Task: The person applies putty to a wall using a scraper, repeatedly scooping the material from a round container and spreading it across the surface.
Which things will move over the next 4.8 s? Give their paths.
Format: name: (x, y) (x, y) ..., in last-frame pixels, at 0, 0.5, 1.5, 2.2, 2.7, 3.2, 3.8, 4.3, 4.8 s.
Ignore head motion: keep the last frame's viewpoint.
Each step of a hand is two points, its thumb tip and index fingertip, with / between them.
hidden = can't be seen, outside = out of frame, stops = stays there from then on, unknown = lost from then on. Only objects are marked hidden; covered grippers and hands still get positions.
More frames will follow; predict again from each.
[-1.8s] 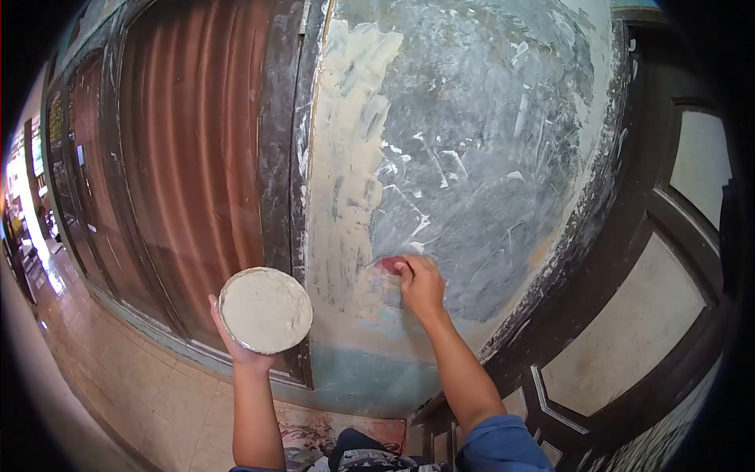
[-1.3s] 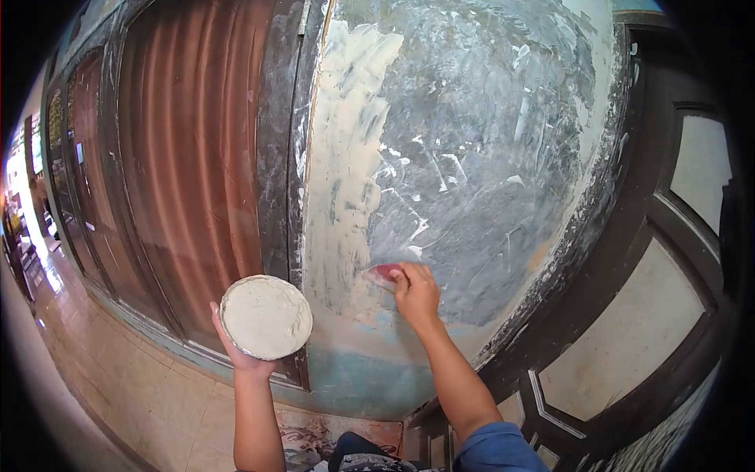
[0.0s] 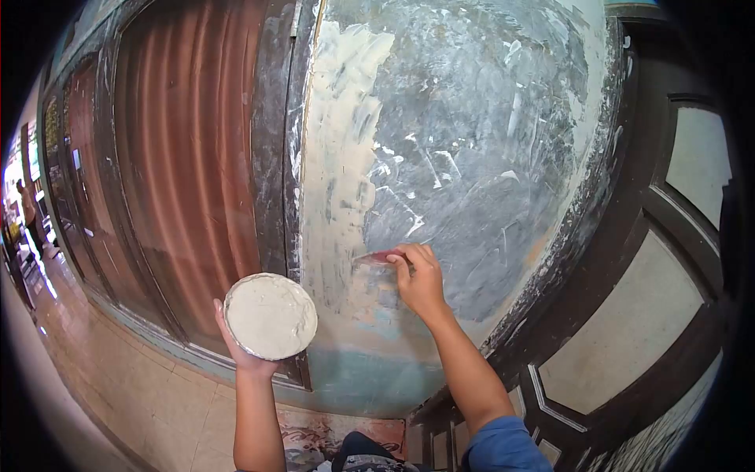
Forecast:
round container of putty: (270, 316) (283, 294) (308, 302) (310, 308) (304, 315) (238, 312) (246, 314) stops
red putty scraper: (377, 258) (367, 287) (383, 293) (381, 285) (361, 286) (375, 318) (367, 320) (368, 316) (369, 311)
left hand: (212, 303)/(255, 282) (223, 275)/(272, 256) (249, 279)/(302, 263) (249, 286)/(300, 269) (242, 292)/(294, 274) (179, 307)/(218, 279) (192, 308)/(231, 284) stops
right hand: (395, 255)/(397, 249) (383, 309)/(368, 301) (394, 312)/(384, 303) (392, 304)/(381, 295) (376, 296)/(372, 288) (378, 319)/(382, 317) (371, 323)/(374, 320) (373, 318)/(377, 315) (376, 314)/(380, 312)

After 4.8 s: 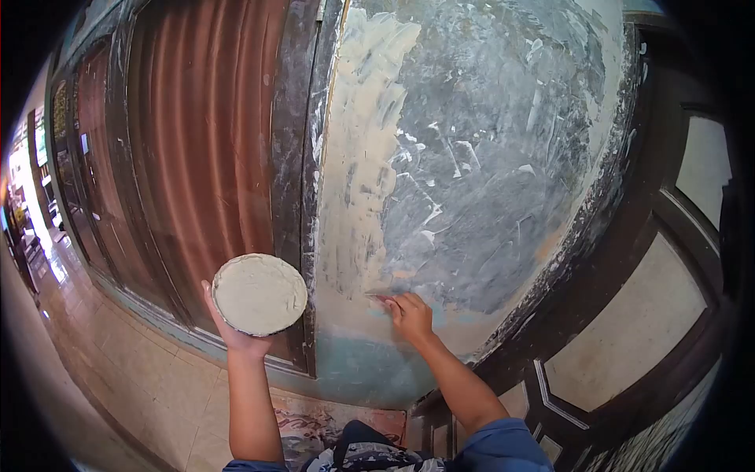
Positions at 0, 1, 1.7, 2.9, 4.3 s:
round container of putty: (260, 295) (277, 306) (336, 312) (284, 316) (266, 324)
red putty scraper: (382, 299) (391, 283) (414, 314) (385, 295) (385, 304)
left hand: (204, 285)/(244, 263) (219, 292)/(265, 273) (277, 287)/(333, 274) (229, 290)/(290, 280) (215, 308)/(256, 293)
right hand: (389, 302)/(393, 300) (406, 286)/(405, 279) (428, 342)/(417, 332) (407, 300)/(405, 295) (391, 305)/(394, 304)

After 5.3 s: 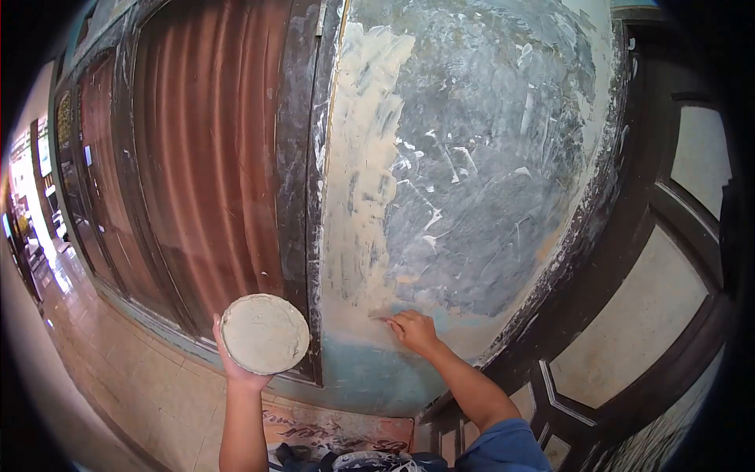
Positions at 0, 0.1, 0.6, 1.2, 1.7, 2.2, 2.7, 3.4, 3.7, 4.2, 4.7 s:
round container of putty: (264, 334) (266, 332) (300, 317) (322, 315) (317, 318) (304, 327) (299, 333) (305, 330) (307, 329) (307, 327) (310, 322)
red putty scraper: (385, 320) (385, 316) (386, 289) (381, 311) (375, 316) (405, 299) (398, 301) (393, 305) (395, 303) (395, 307) (393, 312)
left hand: (214, 316)/(255, 301) (214, 315)/(255, 299) (248, 296)/(294, 282) (274, 288)/(321, 281) (269, 294)/(316, 286) (251, 311)/(298, 297) (246, 316)/(293, 300) (253, 316)/(308, 298) (255, 315)/(311, 297) (256, 314)/(311, 295) (258, 309)/(314, 290)
right hand: (389, 320)/(393, 319) (388, 320)/(392, 319) (408, 304)/(397, 297) (394, 340)/(379, 330) (398, 336)/(378, 328) (411, 298)/(413, 296) (403, 298)/(407, 297) (397, 305)/(401, 302) (400, 303)/(404, 301) (400, 308)/(404, 305) (399, 311)/(401, 307)

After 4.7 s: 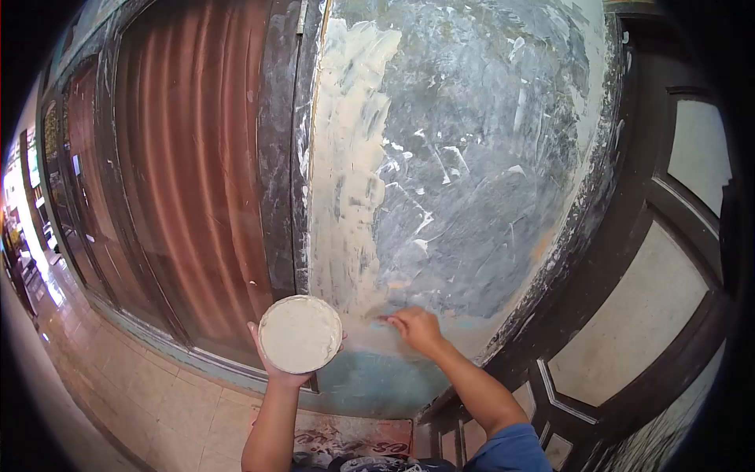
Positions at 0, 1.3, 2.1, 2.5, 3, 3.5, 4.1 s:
round container of putty: (301, 334) (315, 304) (315, 310) (315, 311) (314, 311) (314, 313) (277, 313)
red putty scraper: (386, 319) (380, 285) (360, 296) (364, 281) (356, 290) (374, 286) (396, 275)
left hand: (247, 322)/(303, 300) (258, 289)/(307, 270) (260, 289)/(313, 274) (257, 290)/(311, 274) (259, 287)/(315, 274) (253, 291)/(308, 277) (216, 298)/(267, 280)
right hand: (392, 317)/(394, 313) (398, 306)/(385, 301) (377, 324)/(369, 315) (380, 314)/(370, 303) (376, 327)/(364, 314) (403, 297)/(398, 290) (402, 272)/(410, 273)

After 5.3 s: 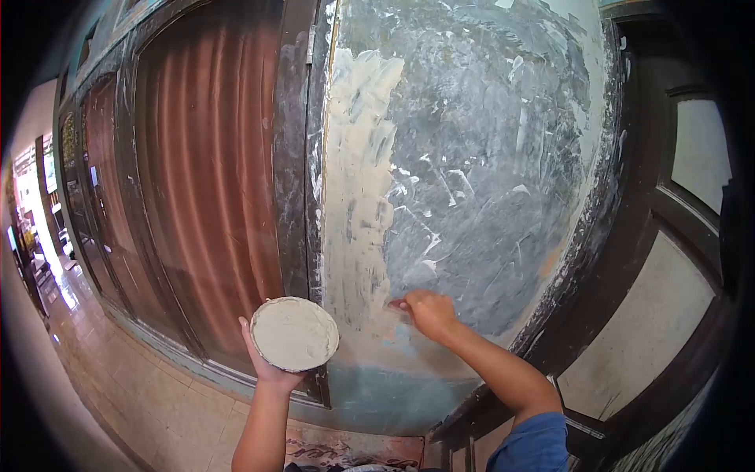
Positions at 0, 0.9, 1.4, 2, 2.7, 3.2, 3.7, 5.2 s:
round container of putty: (294, 334) (295, 338) (291, 337) (283, 335) (283, 337) (285, 334) (284, 335) (323, 329)
red putty scraper: (396, 304) (398, 311) (399, 310) (407, 295) (424, 284) (409, 284) (404, 283) (389, 292)
left hand: (240, 319)/(280, 300) (237, 324)/(283, 303) (234, 323)/(276, 304) (226, 322)/(272, 304) (227, 325)/(271, 306) (231, 322)/(274, 304) (226, 321)/(272, 301) (257, 305)/(316, 289)
right hand: (402, 304)/(410, 305) (402, 307)/(410, 305) (402, 310)/(409, 308) (413, 299)/(421, 298) (432, 282)/(438, 283) (416, 288)/(423, 288) (411, 282)/(416, 282) (409, 329)/(394, 317)

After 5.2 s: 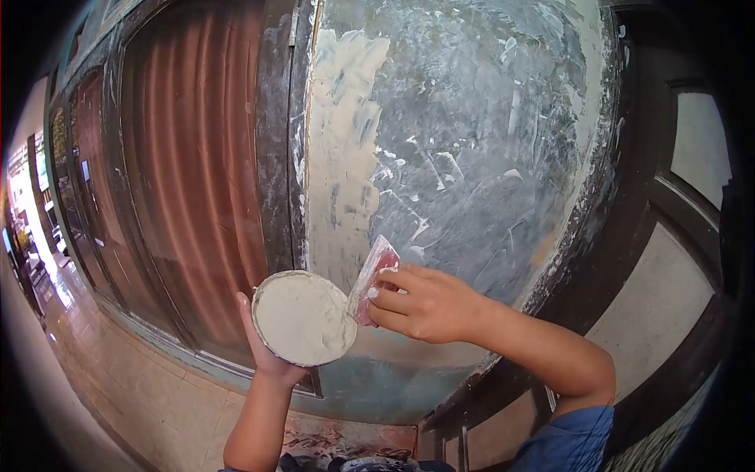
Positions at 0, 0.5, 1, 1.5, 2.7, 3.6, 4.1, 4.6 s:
round container of putty: (304, 319) (309, 319) (312, 327) (319, 336) (269, 335) (241, 277) (217, 271) (204, 272)
red putty scraper: (372, 280) (376, 273) (374, 268) (355, 266) (420, 183) (409, 76) stops
left hand: (237, 294)/(297, 276) (240, 294)/(302, 277) (242, 299)/(309, 283) (250, 305)/(315, 291) (208, 322)/(256, 299) (172, 265)/(224, 236) (161, 262)/(201, 234) (151, 263)/(186, 239)
right hand: (393, 319)/(377, 307) (397, 316)/(383, 302) (396, 310)/(376, 295) (376, 307)/(357, 292) (437, 170)/(437, 170) (398, 51)/(419, 49) (403, 50)/(426, 48) (404, 47)/(427, 47)

